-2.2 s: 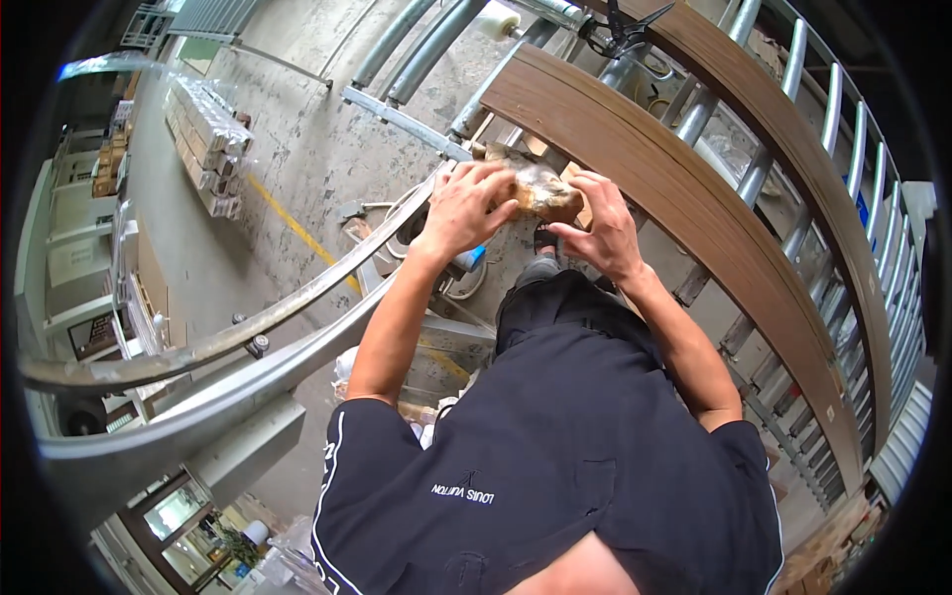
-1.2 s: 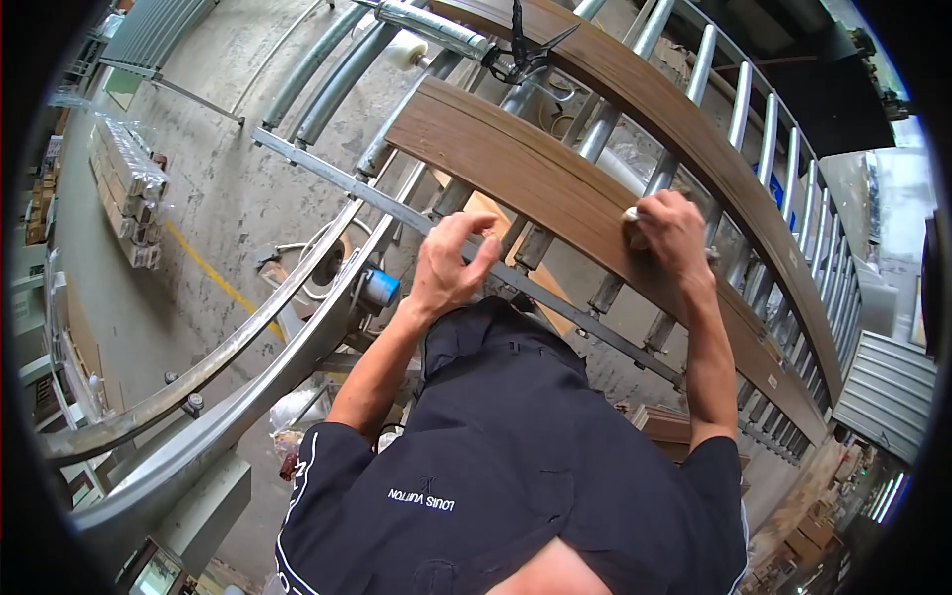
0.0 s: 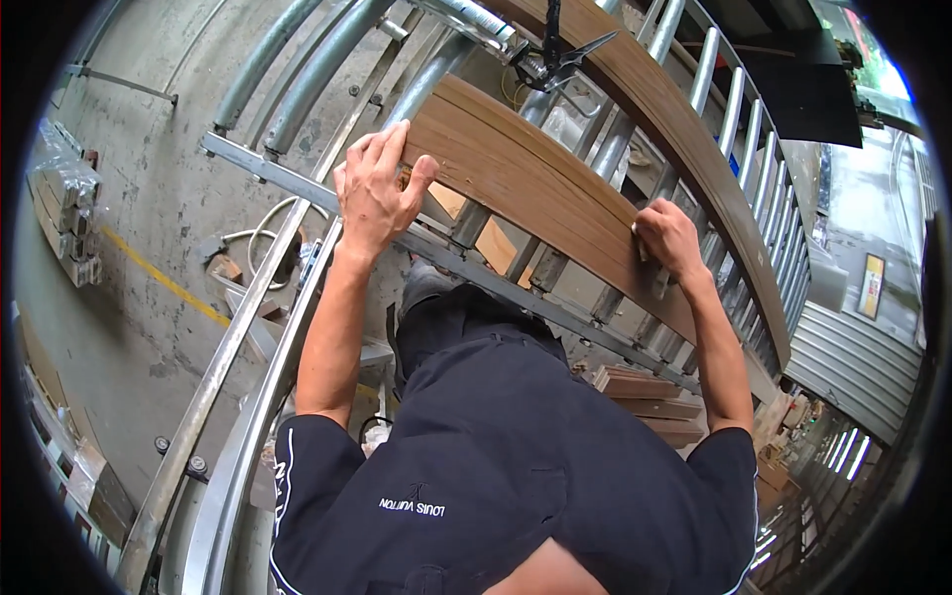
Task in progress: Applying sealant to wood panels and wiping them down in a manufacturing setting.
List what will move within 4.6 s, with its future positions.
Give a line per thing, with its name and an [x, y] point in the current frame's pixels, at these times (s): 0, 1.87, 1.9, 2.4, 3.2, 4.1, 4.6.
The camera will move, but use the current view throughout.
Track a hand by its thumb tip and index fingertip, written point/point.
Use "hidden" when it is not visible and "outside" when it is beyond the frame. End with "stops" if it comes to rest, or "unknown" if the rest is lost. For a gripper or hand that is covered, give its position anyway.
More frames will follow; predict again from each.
stained white rag: [649, 250] [513, 127] [524, 94] [528, 202] [497, 184] [466, 387] [420, 400]
left hand: [428, 157]/[404, 123] [413, 147]/[409, 120] [413, 145]/[409, 118] [393, 166]/[395, 146] [361, 240]/[378, 217] [478, 399]/[458, 398] [419, 407]/[424, 410]
right hand: [639, 220]/[641, 219] [458, 81]/[463, 81] [442, 76]/[446, 76] [469, 173]/[473, 171] [419, 146]/[433, 150] [493, 399]/[482, 406] [460, 387]/[450, 386]

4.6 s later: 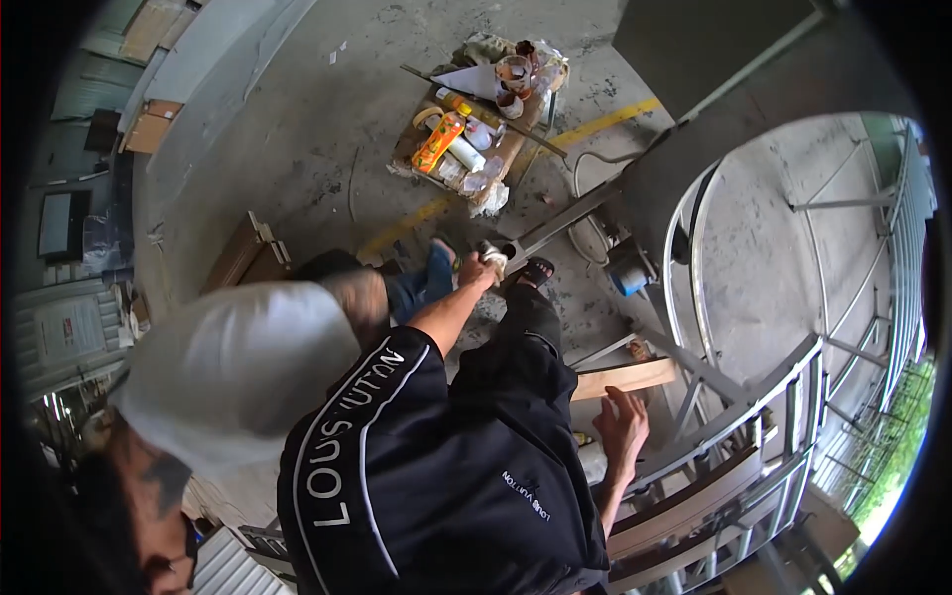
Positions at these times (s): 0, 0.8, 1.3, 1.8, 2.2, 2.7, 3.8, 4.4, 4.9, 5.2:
stained white rag: [494, 262] [500, 248] [436, 278] [393, 153] [473, 99] [465, 100] stops
beige cloth rag: hidden hidden hidden [468, 60] [468, 60] [456, 64] [353, 141] [390, 168] [506, 234] [512, 225]
yellow-orange Boncha bottle: [439, 140] [439, 140] [439, 140] [439, 140] [439, 140] [439, 140] [471, 165] [479, 184] [543, 291] [543, 248]
left hand: [494, 260]/[481, 258] [495, 252]/[484, 254] [434, 284]/[427, 288] [385, 163]/[380, 164] [449, 112]/[444, 112] [423, 133]/[425, 130] [352, 139]/[370, 143] [395, 172]/[405, 165] [511, 205]/[540, 206] [523, 195]/[553, 208]
right hand: [607, 403]/[609, 393] [619, 324]/[621, 313] [608, 290]/[607, 278] [548, 150]/[541, 146] [523, 82]/[525, 77] [493, 78]/[492, 72] [455, 175]/[473, 174] [474, 219]/[496, 202] [567, 347]/[600, 303] [593, 317]/[607, 259]

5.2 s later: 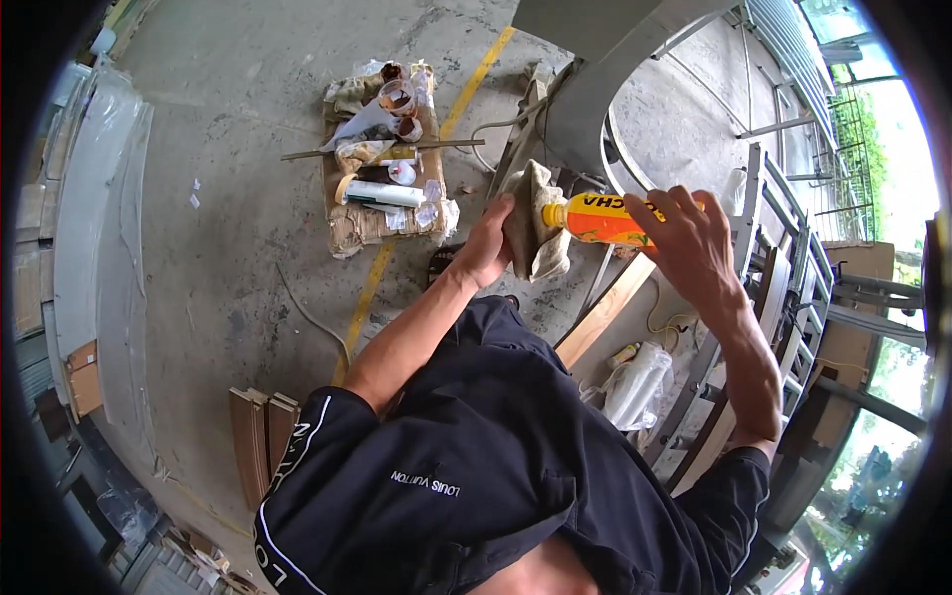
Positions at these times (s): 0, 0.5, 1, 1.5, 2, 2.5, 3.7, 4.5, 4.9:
beige cloth rag: [537, 222] [507, 188] [504, 173] [506, 167] [501, 166] [441, 169] [317, 239] [646, 231] [717, 323]
yellow-orange Boncha bottle: [610, 219] [574, 166] [579, 169] [581, 165] [581, 168] [527, 180] [362, 212] stops
left hand: [511, 194]/[534, 188] [482, 166]/[519, 161] [486, 149]/[525, 143] [498, 149]/[530, 139] [484, 148]/[522, 139] [430, 164]/[466, 146] [308, 260]/[315, 242] [621, 219]/[624, 210] [703, 287]/[702, 291]
right hand: [644, 243]/[634, 196] [644, 189]/[608, 139] [651, 200]/[614, 141] [658, 198]/[624, 142] [653, 200]/[620, 149] [584, 215]/[571, 159] [404, 240]/[411, 231] [604, 276]/[617, 276] [684, 353]/[678, 349]

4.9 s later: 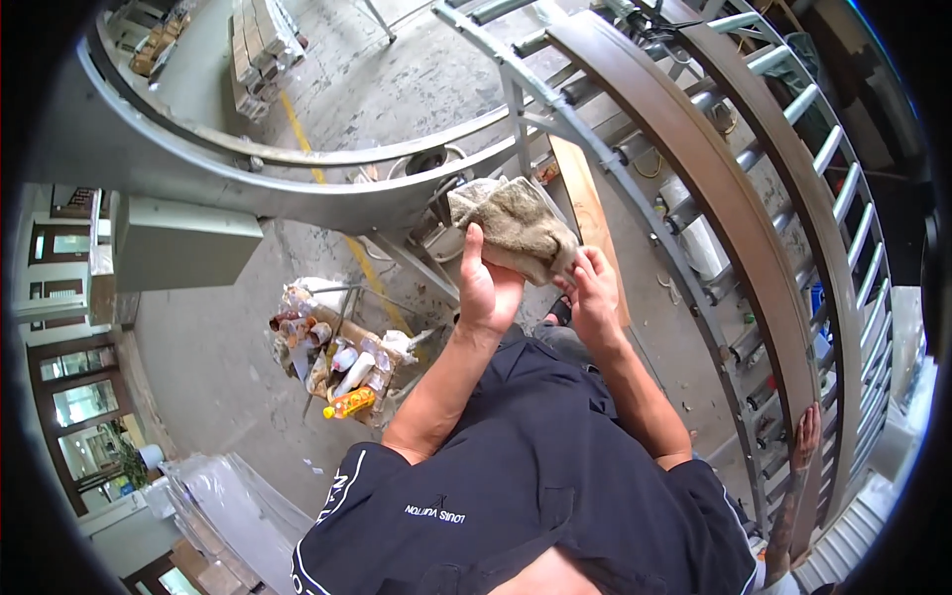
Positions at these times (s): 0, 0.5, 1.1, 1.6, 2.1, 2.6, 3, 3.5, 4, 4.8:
beige cloth rag: [516, 228] [633, 209] [763, 214] [736, 258] [734, 231] [741, 235] [668, 104] [692, 122] [654, 87] [614, 91]
left hand: [470, 224]/[501, 205] [610, 203]/[611, 198] [566, 84]/[570, 73] [543, 46]/[538, 33] [541, 45]/[536, 31] [545, 47]/[541, 33] [546, 53]/[544, 38] [549, 55]/[546, 38] [544, 56]/[546, 45] [527, 36]/[528, 35]
right hand: [576, 252]/[572, 252] [625, 264]/[620, 226] [746, 221]/[766, 204] [719, 264]/[719, 237] [717, 246]/[729, 208] [730, 249]/[743, 229] [655, 112]/[651, 94] [677, 130]/[679, 115] [644, 90]/[634, 79] [608, 99]/[600, 79]

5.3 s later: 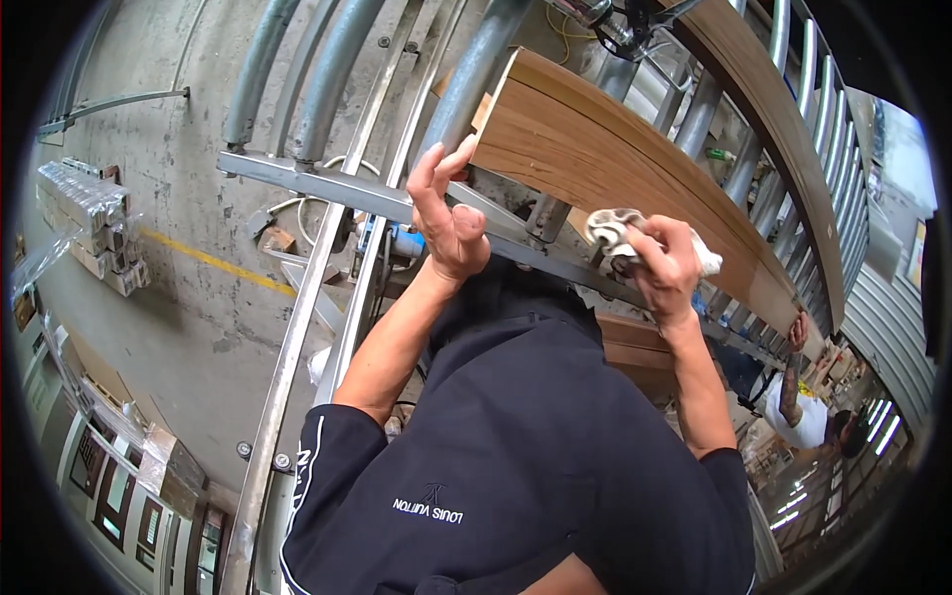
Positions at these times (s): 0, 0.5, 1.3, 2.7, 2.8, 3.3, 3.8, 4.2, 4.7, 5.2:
beige cloth rag: [640, 242] [575, 200] [658, 254] [660, 253] [659, 252] [607, 224] [610, 232] [540, 185] [603, 131] [614, 92]
left hand: [469, 207]/[430, 142] [485, 206]/[448, 142] [550, 214]/[582, 208] [544, 209]/[568, 209] [528, 207]/[544, 211] [457, 155]/[464, 140] [431, 153]/[420, 122] [425, 154]/[413, 113] [432, 176]/[395, 104] [442, 175]/[399, 108]
right hand: [637, 245]/[629, 228] [563, 206]/[551, 193] [658, 271]/[660, 246] [654, 266]/[656, 243] [654, 265]/[657, 244] [588, 226]/[582, 212] [602, 231]/[593, 218] [521, 190]/[509, 179] [605, 136]/[602, 123] [619, 109]/[618, 89]

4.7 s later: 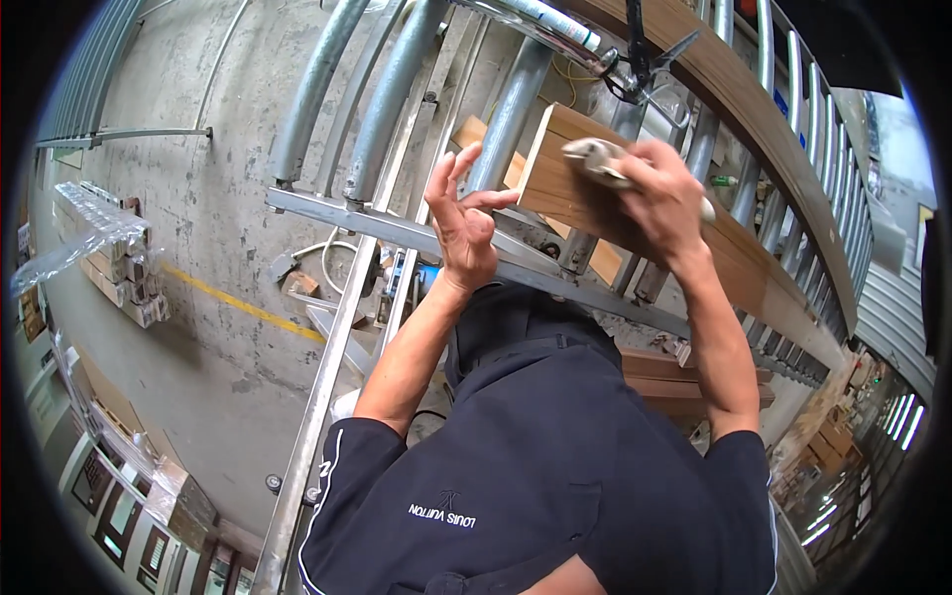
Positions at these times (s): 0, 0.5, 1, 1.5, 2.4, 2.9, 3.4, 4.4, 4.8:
beige cloth rag: [622, 171] [628, 135] [654, 182] [665, 188] [785, 293] [780, 300] [762, 307] [756, 300] [764, 285]
left hand: [483, 216]/[442, 151] [490, 216]/[446, 155] [476, 211]/[438, 154] [534, 224]/[508, 169] [598, 197]/[598, 137] [608, 185]/[595, 121] [594, 166]/[580, 103] [577, 137]/[563, 76] [573, 143]/[555, 84]
right hand: [623, 176]/[621, 164] [633, 150]/[632, 132] [639, 192]/[639, 171] [646, 185]/[649, 173] [773, 300]/[782, 285] [759, 310]/[768, 300] [745, 318]/[761, 300] [743, 315]/[760, 303] [754, 287]/[764, 275]

